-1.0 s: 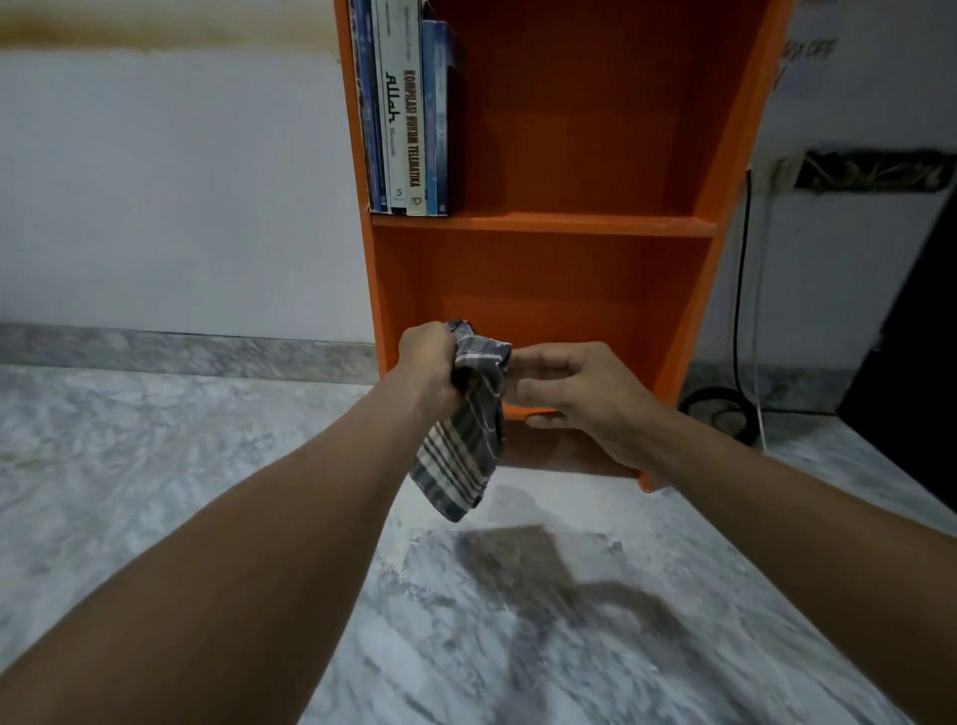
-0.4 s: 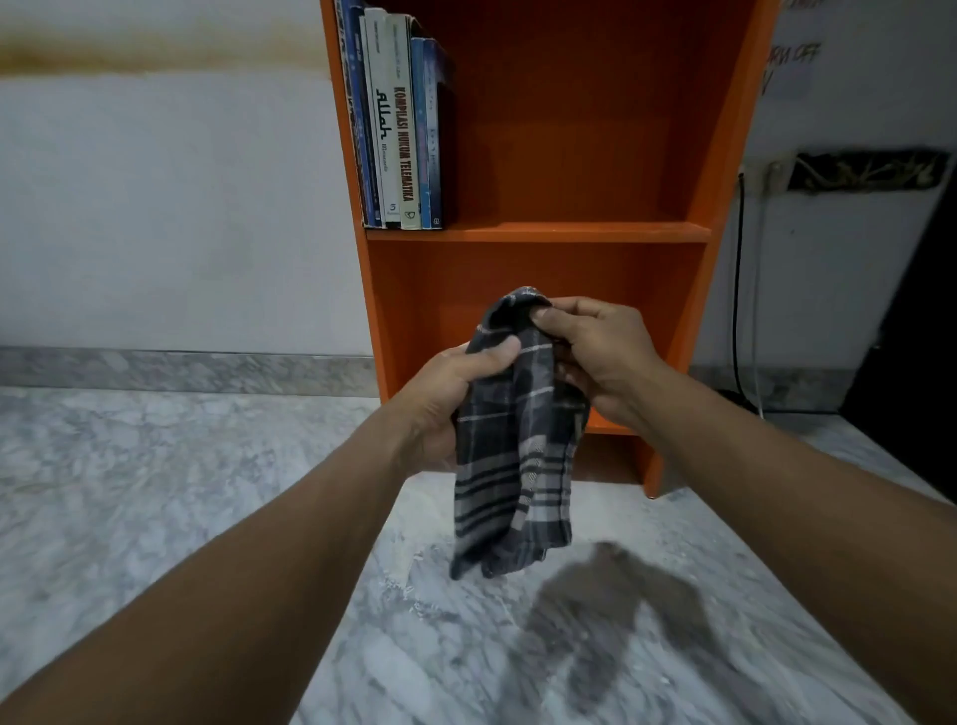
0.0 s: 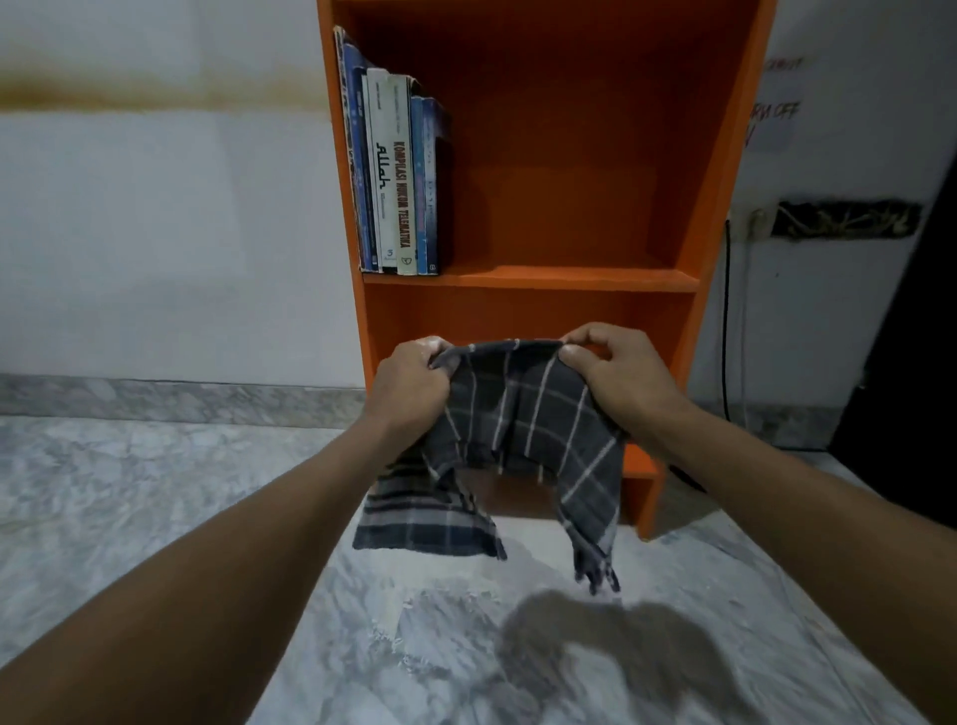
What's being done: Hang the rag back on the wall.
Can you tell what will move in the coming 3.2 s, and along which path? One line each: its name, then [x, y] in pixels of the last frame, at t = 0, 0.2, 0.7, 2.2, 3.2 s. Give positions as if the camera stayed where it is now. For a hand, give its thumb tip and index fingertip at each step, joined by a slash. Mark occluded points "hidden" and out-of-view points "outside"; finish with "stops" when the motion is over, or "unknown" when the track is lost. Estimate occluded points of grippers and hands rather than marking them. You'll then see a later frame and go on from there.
dark gray plaid rag: [513, 411] [482, 339] outside outside outside
left hand: [456, 349]/[469, 366] [438, 260]/[434, 299] outside outside outside
right hand: [559, 341]/[552, 356] [500, 287]/[518, 302] outside outside outside

